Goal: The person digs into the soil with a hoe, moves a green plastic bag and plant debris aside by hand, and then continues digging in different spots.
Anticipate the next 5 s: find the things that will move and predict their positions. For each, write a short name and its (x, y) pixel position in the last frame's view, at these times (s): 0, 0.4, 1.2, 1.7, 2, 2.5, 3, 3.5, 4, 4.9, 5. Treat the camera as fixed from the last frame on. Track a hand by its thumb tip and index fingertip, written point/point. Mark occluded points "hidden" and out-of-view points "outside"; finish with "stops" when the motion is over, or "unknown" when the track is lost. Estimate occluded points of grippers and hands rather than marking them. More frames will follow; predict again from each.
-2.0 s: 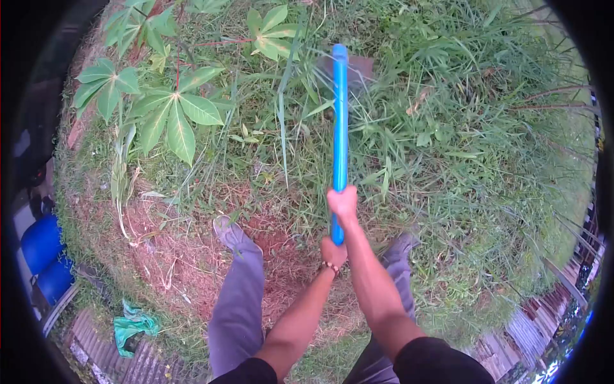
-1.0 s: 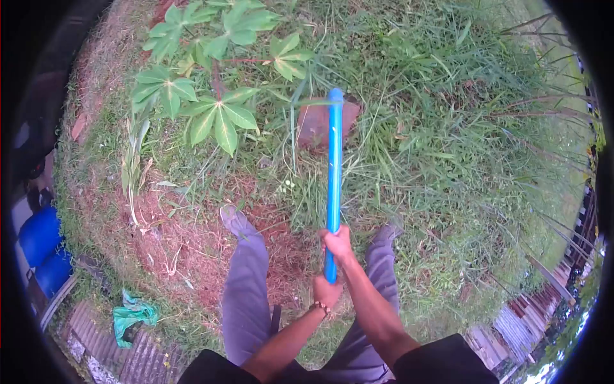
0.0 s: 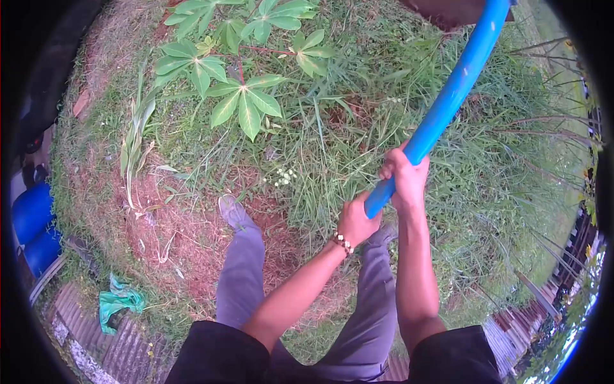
hoe with blue handle: (447, 104) (319, 198) (322, 220) (459, 97) (349, 202) (457, 169) (309, 223) (323, 217) (334, 235) (336, 303) (343, 314)
left hand: (379, 207)/(372, 201) (327, 285)/(324, 289) (319, 303)/(315, 304) (384, 166)/(377, 159) (311, 270)/(304, 266) (374, 242)/(371, 231) (317, 298)/(315, 303) (331, 265)/(326, 268) (351, 268)/(347, 274) (354, 348)/(352, 351) (361, 359)/(359, 359)
right hand: (391, 150)/(396, 155) (311, 245)/(313, 247) (307, 265)/(306, 267) (411, 112)/(418, 113) (320, 229)/(321, 231) (395, 201)/(401, 200) (300, 257)/(298, 260) (314, 222)/(318, 224) (326, 228)/(331, 225) (330, 313)/(335, 307) (336, 327)/(341, 324)

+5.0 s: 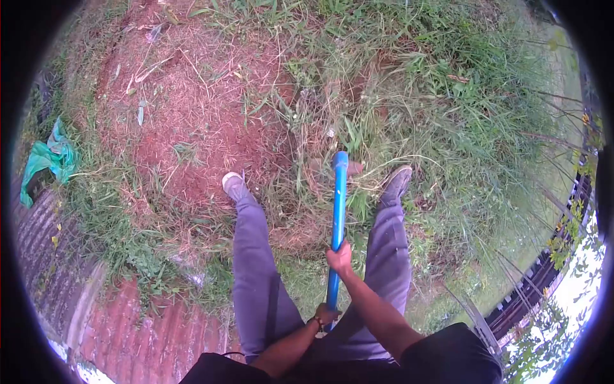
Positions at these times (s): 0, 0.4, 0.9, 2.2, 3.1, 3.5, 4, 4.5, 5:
hoe with blue handle: (338, 235) (418, 165) (328, 168) (372, 221) (412, 125) (335, 214) (416, 139) (354, 193) (316, 208)
left hand: (340, 312)/(336, 312) (353, 245)/(349, 238) (346, 244)/(340, 248) (324, 303)/(319, 297) (350, 165)/(342, 166) (316, 289)/(311, 292) (345, 196)/(337, 195) (329, 282)/(323, 284) (297, 282)/(291, 288)
right hand: (329, 247)/(336, 245) (381, 186)/(384, 190) (321, 173)/(330, 171) (338, 252)/(340, 254) (414, 106)/(417, 112) (324, 220)/(323, 222) (400, 127)/(402, 134) (335, 210)/(337, 213) (301, 222)/(302, 224)

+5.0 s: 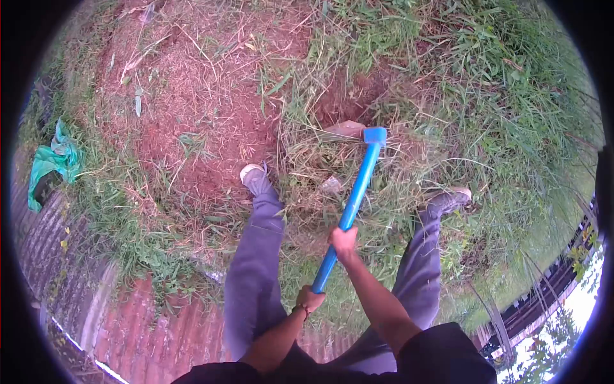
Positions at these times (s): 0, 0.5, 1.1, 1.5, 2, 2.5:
hoe with blue handle: (351, 209) (348, 281) (436, 307) outside outside hidden
left hand: (324, 294)/(317, 300) (342, 357)/(336, 353) (334, 333)/(336, 314) outside outside outside
right hand: (333, 227)/(335, 229) (338, 305)/(342, 308) (390, 348)/(393, 352) outside outside unknown

